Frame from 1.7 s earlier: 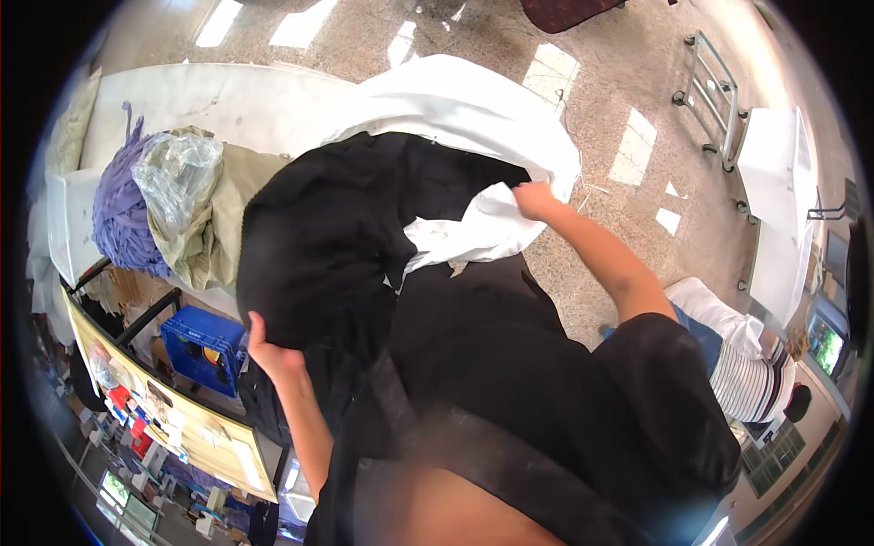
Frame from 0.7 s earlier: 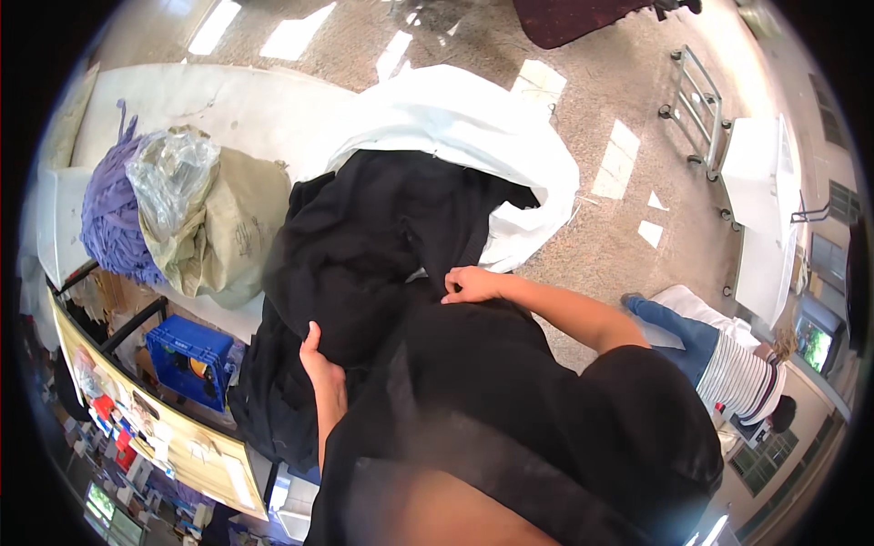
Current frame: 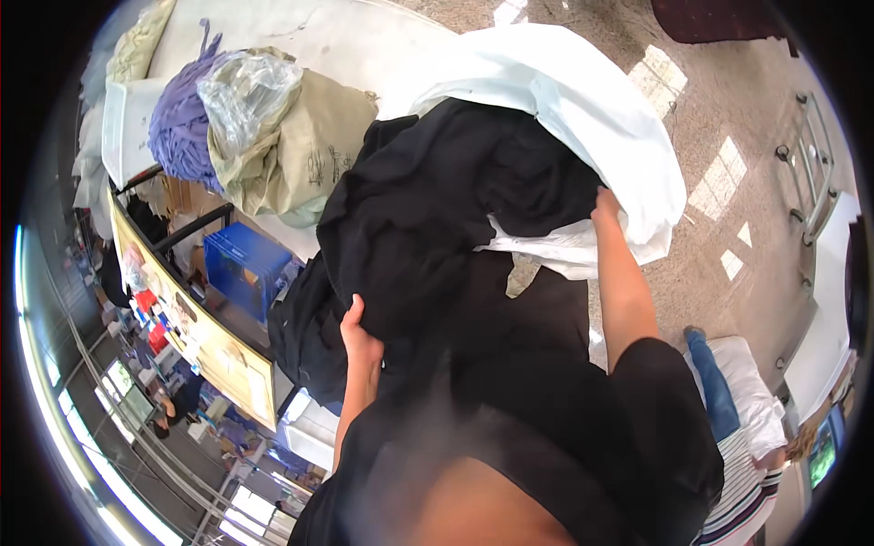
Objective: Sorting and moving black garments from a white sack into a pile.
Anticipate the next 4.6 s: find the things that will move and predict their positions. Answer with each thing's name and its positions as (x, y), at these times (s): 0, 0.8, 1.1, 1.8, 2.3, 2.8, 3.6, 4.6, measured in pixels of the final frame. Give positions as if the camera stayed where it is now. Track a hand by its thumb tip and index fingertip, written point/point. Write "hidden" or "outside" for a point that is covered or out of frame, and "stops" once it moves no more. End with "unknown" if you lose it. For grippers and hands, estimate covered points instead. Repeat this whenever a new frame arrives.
bundle of black garments: (437, 212) (474, 224) (478, 226) (490, 283) (458, 423) (423, 412) stops
black knit garment: hidden hidden hidden hidden hidden hidden (474, 335) (503, 170)
large white sack: (553, 123) (553, 123) (553, 123) (553, 123) (553, 123) (553, 123) (553, 123) (522, 167)
left hand: (355, 297)/(372, 287) (404, 329)/(423, 317) (474, 354)/(470, 325) (525, 416)/(516, 403) (483, 509)/(462, 505) (448, 454)/(442, 455) (455, 416)/(449, 431) (523, 217)/(500, 192)
right hand: (600, 185)/(601, 182) (447, 405)/(437, 380) (500, 413)/(476, 397) (511, 381)/(499, 386) outside (384, 478)/(369, 484) (422, 416)/(400, 416) (559, 172)/(570, 160)

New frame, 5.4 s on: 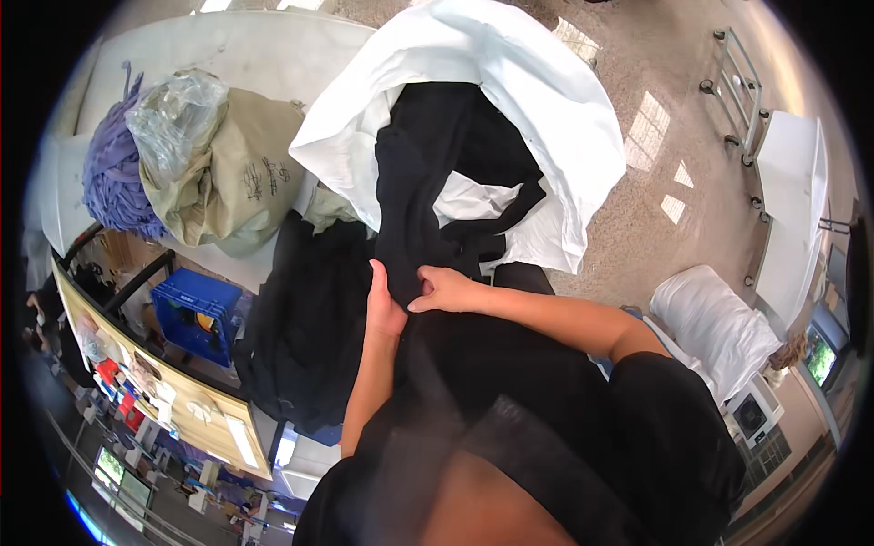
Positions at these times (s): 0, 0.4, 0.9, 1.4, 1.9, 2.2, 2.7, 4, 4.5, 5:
black knit garment: (430, 184) (430, 175) (424, 190) (399, 209) (276, 320) (312, 320) (312, 320) (312, 320) hidden hidden
large white sack: (464, 136) (464, 136) (464, 136) (464, 136) (464, 136) (464, 136) (464, 136) (434, 144) (437, 141) (411, 182)
left hand: (371, 259)/(402, 249) (389, 275)/(377, 257) (385, 305)/(388, 286) (335, 466)/(318, 444) (322, 509)/(315, 505) (334, 439)/(338, 441) (332, 388)/(307, 403) (388, 247)/(381, 223) (448, 207)/(445, 207) (456, 135)/(463, 112)
right hand: (414, 308)/(424, 292) (392, 322)/(396, 309) (441, 343)/(431, 326) (454, 275)/(442, 267) (227, 511)/(223, 498) (294, 445)/(280, 440) (327, 367)/(299, 382) (470, 123)/(468, 112) (474, 132)/(476, 130) (500, 168)/(501, 169)

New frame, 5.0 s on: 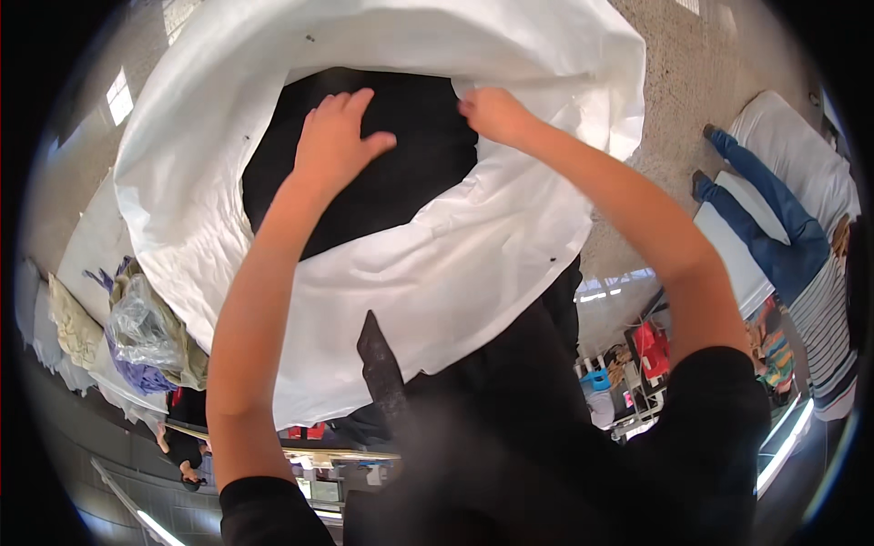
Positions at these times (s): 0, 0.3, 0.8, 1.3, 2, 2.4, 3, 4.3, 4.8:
bundle of black garments: (362, 157) (362, 157) (358, 161) (376, 162) (345, 212) (300, 223) (288, 224) (324, 198) (317, 201)
large white sack: (382, 191) (359, 177) stops
left hand: (382, 128)/(368, 86) (371, 151)/(354, 106) (349, 163)/(326, 149) (349, 165)/(326, 155) (260, 248)/(248, 239) (248, 277)/(236, 264) (319, 263)/(278, 228) (294, 284)/(309, 264) (298, 333)/(294, 316)
right hand: (484, 109)/(488, 106) (431, 74)/(454, 67) (453, 80)/(469, 72) (451, 113)/(455, 106) (374, 258)/(362, 242) (351, 250)/(363, 241) (378, 39)/(391, 43) (392, 245)/(386, 234) (373, 302)/(337, 270)

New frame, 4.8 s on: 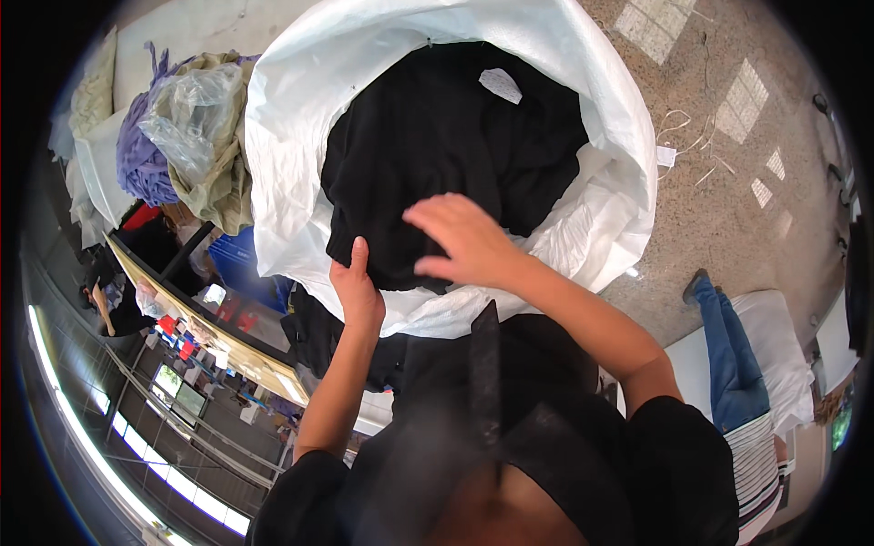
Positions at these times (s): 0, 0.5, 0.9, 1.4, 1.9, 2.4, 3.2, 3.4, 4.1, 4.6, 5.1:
bundle of black garments: (444, 157) (448, 156) (447, 154) (457, 154) (436, 176) (443, 170) (451, 170) (440, 178) (439, 266) (429, 282) (363, 292)
small white paper label: (500, 85) (500, 85) (500, 85) (500, 85) (500, 85) (524, 98) hidden hidden hidden hidden hidden
left hand: (359, 238)/(356, 223) (421, 277)/(420, 233) (385, 227)/(389, 233) (392, 214)/(406, 220) (348, 264)/(356, 229) (338, 256)/(351, 236) (347, 261)/(357, 238) (346, 265)/(353, 244) (338, 377)/(322, 348) (319, 420)/(315, 389) (244, 447)/(240, 416)
right hand: (436, 251)/(429, 213) (435, 273)/(427, 272) (444, 192)/(446, 171) (443, 241)/(446, 209) (497, 124)/(499, 110) (517, 107)/(522, 95) (512, 96)/(505, 80) (513, 192)/(523, 186) (623, 389)/(601, 362) (609, 296)/(599, 282) (542, 246)/(545, 236)

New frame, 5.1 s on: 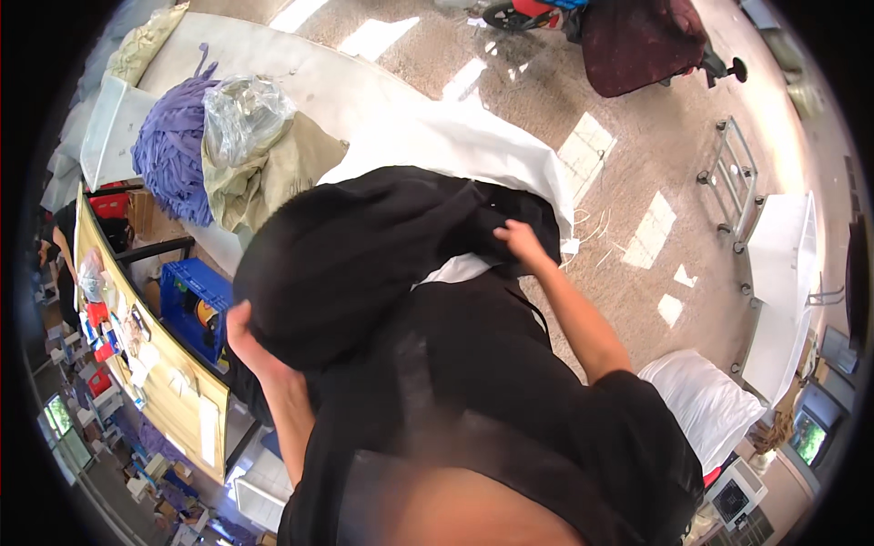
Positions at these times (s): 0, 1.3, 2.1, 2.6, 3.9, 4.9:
bundle of black garments: (376, 253) (511, 218) (422, 263) (266, 347) (304, 374) (304, 374)
bundle of black garments: hidden hidden hidden hidden (425, 234) (458, 221)
left hand: (248, 303)/(265, 269) (347, 207)/(354, 199) (461, 288)/(442, 275) (309, 449)/(235, 426) (330, 437)/(323, 439) (405, 219)/(383, 216)
right hand: (497, 238)/(497, 237) (540, 204)/(513, 194) (450, 251)/(433, 246) outside (283, 434)/(261, 420) (445, 244)/(453, 220)

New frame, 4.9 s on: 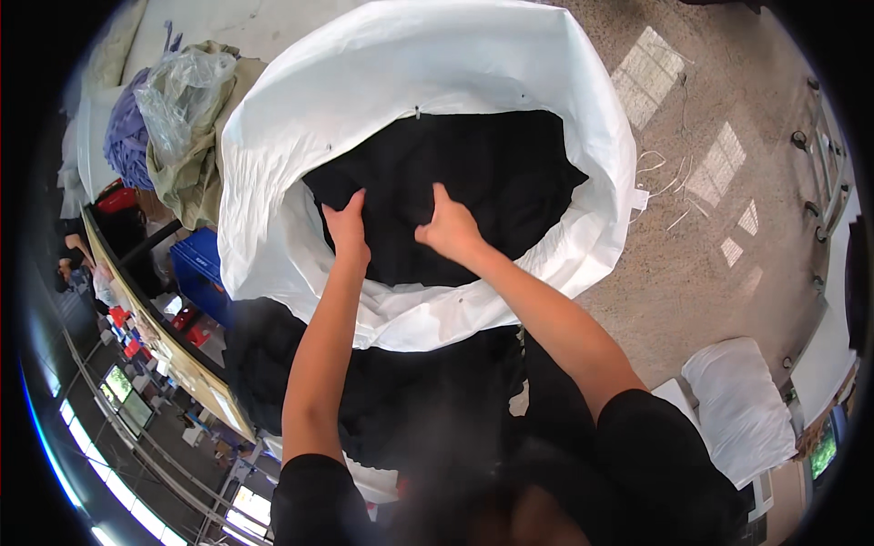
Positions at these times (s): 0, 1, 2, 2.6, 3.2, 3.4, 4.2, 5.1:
bundle of black garments: (444, 191) (475, 177) (467, 182) (449, 200) (459, 187) (464, 191) (485, 197) (404, 201)
left hand: (359, 194)/(337, 188) (348, 214)/(361, 207) (376, 164)/(359, 151) (286, 327)/(322, 314) (253, 282)/(281, 268) (256, 294)/(283, 284) (415, 274)/(392, 232) (270, 342)/(293, 297)
right hand: (427, 228)/(443, 184) (462, 266)/(476, 242) (420, 366)/(422, 355) (465, 254)/(471, 235) (432, 150)/(456, 156) (452, 112)/(457, 128) (377, 283)/(384, 282) (253, 320)/(266, 300)

